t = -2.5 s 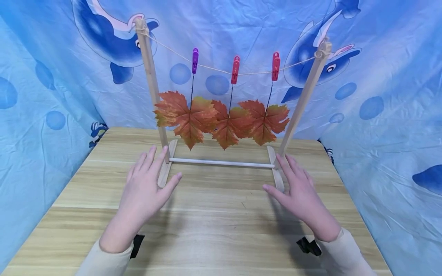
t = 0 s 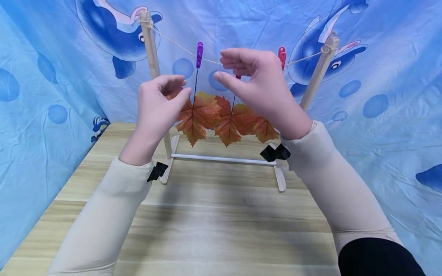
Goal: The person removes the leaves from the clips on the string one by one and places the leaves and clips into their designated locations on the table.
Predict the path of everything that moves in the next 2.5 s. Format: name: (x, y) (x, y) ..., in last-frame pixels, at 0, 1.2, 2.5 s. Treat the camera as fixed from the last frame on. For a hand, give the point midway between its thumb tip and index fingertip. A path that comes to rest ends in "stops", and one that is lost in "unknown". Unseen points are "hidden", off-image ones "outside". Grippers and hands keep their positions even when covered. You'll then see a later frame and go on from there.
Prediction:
left hand: (184, 82) (193, 79) (196, 79)
right hand: (212, 64) (193, 47) (195, 38)

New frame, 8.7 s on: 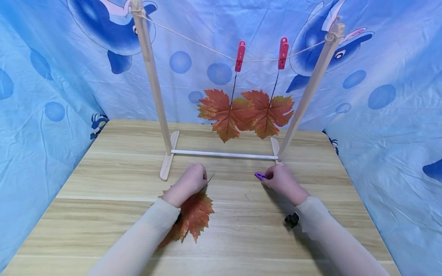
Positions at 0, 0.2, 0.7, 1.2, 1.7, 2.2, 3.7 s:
left hand: (199, 185) (198, 184) (200, 163) (197, 151) (194, 145) (199, 136) (221, 91)
right hand: (260, 182) (260, 181) (261, 172) (260, 165) (256, 158) (255, 144) (245, 56)

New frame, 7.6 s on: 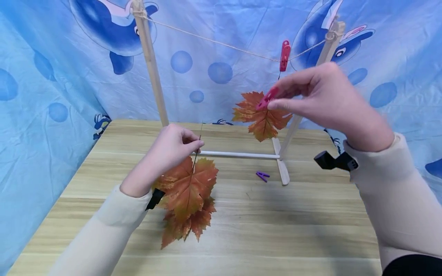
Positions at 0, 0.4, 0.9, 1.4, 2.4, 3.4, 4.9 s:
orange maple leaf: (189, 185) (185, 197) (187, 208) (186, 213) (187, 214) (187, 215) (190, 211)
red clothespin: (267, 99) (266, 129) (259, 155) (258, 169) (260, 182) stops
left hand: (198, 147) (193, 156) (195, 167) (195, 171) (194, 176) (195, 174) (209, 142)
right hand: (269, 101) (266, 129) (260, 157) (256, 170) (260, 184) (261, 190) (278, 135)

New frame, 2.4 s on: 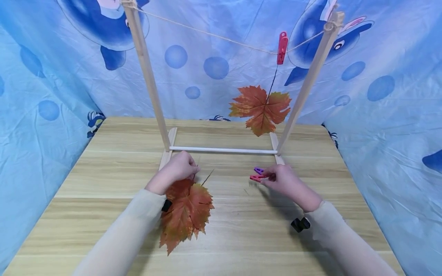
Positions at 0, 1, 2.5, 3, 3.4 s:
left hand: (192, 174) (192, 171) (206, 140) (223, 128) (237, 112)
right hand: (258, 180) (259, 186) (276, 132) (289, 93) (290, 61)

